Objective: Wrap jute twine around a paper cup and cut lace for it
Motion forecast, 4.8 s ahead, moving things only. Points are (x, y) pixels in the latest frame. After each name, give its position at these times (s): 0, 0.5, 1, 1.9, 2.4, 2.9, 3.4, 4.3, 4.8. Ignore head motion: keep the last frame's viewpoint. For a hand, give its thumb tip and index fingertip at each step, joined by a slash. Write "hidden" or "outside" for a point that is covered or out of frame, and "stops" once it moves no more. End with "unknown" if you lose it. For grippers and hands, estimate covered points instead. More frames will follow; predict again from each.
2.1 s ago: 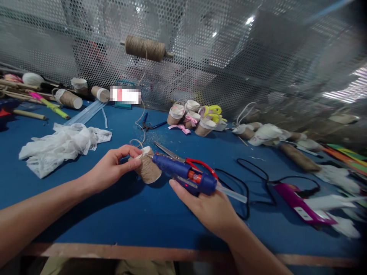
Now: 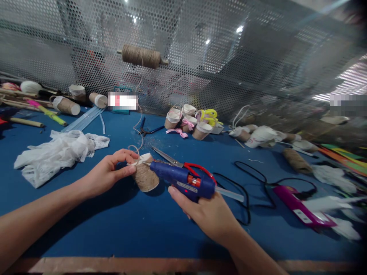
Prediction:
twine-wrapped paper cup: (146, 173) (145, 174) (146, 175) (146, 173) (146, 173) (145, 173) (142, 168) (143, 179) (142, 185)
blue hot glue gun: (183, 179) (186, 172) (180, 182) (186, 175) (186, 169) (184, 167) (184, 140) (180, 144) (176, 148)
jute twine strand: (135, 147) (135, 147) (135, 147) (136, 146) (136, 147) (136, 146) (132, 142) (140, 144) (144, 140)
right hand: (170, 186)/(167, 189) (175, 177)/(179, 191) (167, 192)/(169, 194) (174, 184)/(176, 194) (174, 178)/(182, 192) (173, 176)/(180, 189) (180, 153)/(178, 150) (156, 139)/(155, 151) (150, 157)/(156, 161)

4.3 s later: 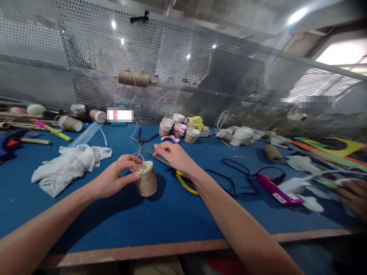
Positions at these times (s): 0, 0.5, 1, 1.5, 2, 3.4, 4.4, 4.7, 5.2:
twine-wrapped paper cup: (147, 179) (147, 183) (146, 186) (146, 188) (146, 190) (149, 192) (145, 201) stops
jute twine strand: (141, 151) (145, 146) (144, 157) (145, 159) (146, 160) (145, 161) (142, 166) stops
left hand: (140, 173)/(138, 177) (142, 173)/(137, 177) (141, 173)/(137, 178) (142, 174)/(137, 179) (141, 175)/(138, 181) (143, 186)/(145, 179) (151, 190)/(143, 192) (151, 189)/(145, 191) (151, 186)/(148, 189)
right hand: (154, 145)/(154, 156) (152, 159)/(156, 162) (161, 166)/(161, 170) (161, 170)/(162, 173) (160, 171)/(163, 174) (159, 174)/(161, 176) (154, 181)/(157, 182) (153, 182)/(156, 183) (152, 183)/(155, 184)

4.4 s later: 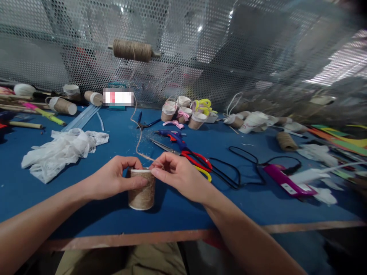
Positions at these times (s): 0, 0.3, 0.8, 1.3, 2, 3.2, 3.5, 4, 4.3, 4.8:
twine-wrapped paper cup: (141, 190) (141, 190) (140, 191) (143, 185) (146, 190) (153, 194) (153, 193) (143, 218) (146, 176) (145, 170)
blue hot glue gun: (174, 137) (174, 137) (174, 137) (174, 137) (174, 137) (174, 137) (175, 137) (175, 136) (175, 135) (188, 120)
jute twine strand: (139, 153) (139, 153) (139, 154) (141, 151) (158, 151) (136, 147) (132, 146) (123, 151) (120, 138) (127, 139)
left hand: (148, 180)/(139, 181) (149, 178)/(142, 180) (148, 175)/(145, 178) (148, 171)/(144, 176) (152, 175)/(143, 180) (151, 205)/(148, 204) (148, 205)/(147, 201) (148, 199)/(144, 197) (143, 165)/(139, 170) (141, 162)/(137, 167)
right hand: (152, 170)/(156, 171) (151, 170)/(155, 171) (150, 171)/(153, 173) (153, 168)/(154, 169) (148, 134)/(152, 136) unknown

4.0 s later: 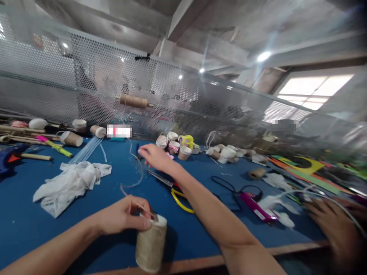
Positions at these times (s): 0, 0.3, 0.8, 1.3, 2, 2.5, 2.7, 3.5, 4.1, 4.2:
twine-wrapped paper cup: (151, 243) (149, 207) (147, 201) (144, 192) stops
blue hot glue gun: (167, 168) (167, 167) (177, 158) (173, 188) (171, 195) (171, 194) (172, 195) (174, 194) (175, 194) (177, 193)
jute twine strand: (133, 186) (129, 174) (132, 174) (130, 170) stops
left hand: (154, 225)/(149, 225) (147, 197)/(143, 201) (144, 194)/(139, 199) (142, 185)/(137, 190) (141, 186)/(138, 191) (141, 186)/(138, 191) (141, 186)/(138, 191) (140, 187)/(139, 190) stops
right hand: (139, 154)/(140, 159) (169, 168)/(170, 166) (173, 170)/(172, 166) (167, 199)/(166, 200) (166, 199)/(162, 202) stops

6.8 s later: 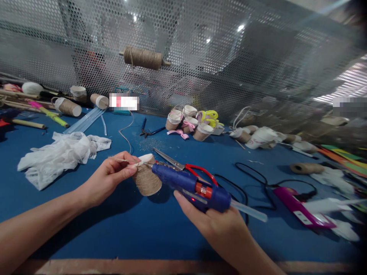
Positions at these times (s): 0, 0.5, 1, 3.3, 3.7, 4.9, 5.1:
blue hot glue gun: (192, 186) (193, 187) (197, 184) (197, 185) hidden (196, 189) (199, 187)
right hand: (194, 199)/(170, 192) (198, 200)/(170, 191) (203, 196)/(177, 189) (202, 195)/(176, 189) unknown

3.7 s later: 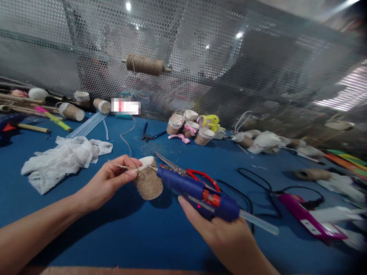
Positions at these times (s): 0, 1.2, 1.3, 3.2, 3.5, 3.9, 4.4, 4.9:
twine-wrapped paper cup: (149, 180) (148, 178) (148, 178) (149, 180) (149, 181) (146, 176) (145, 180) (143, 195)
blue hot glue gun: hidden (197, 196) (200, 193) (202, 185) (198, 171) (192, 156) (179, 145) (184, 158)
left hand: (137, 170)/(133, 176) (138, 171)/(134, 178) (136, 170)/(133, 177) (136, 172)/(132, 177) (134, 173)/(132, 177) (133, 168)/(130, 174) (135, 170)/(131, 175) (143, 181)/(137, 181)

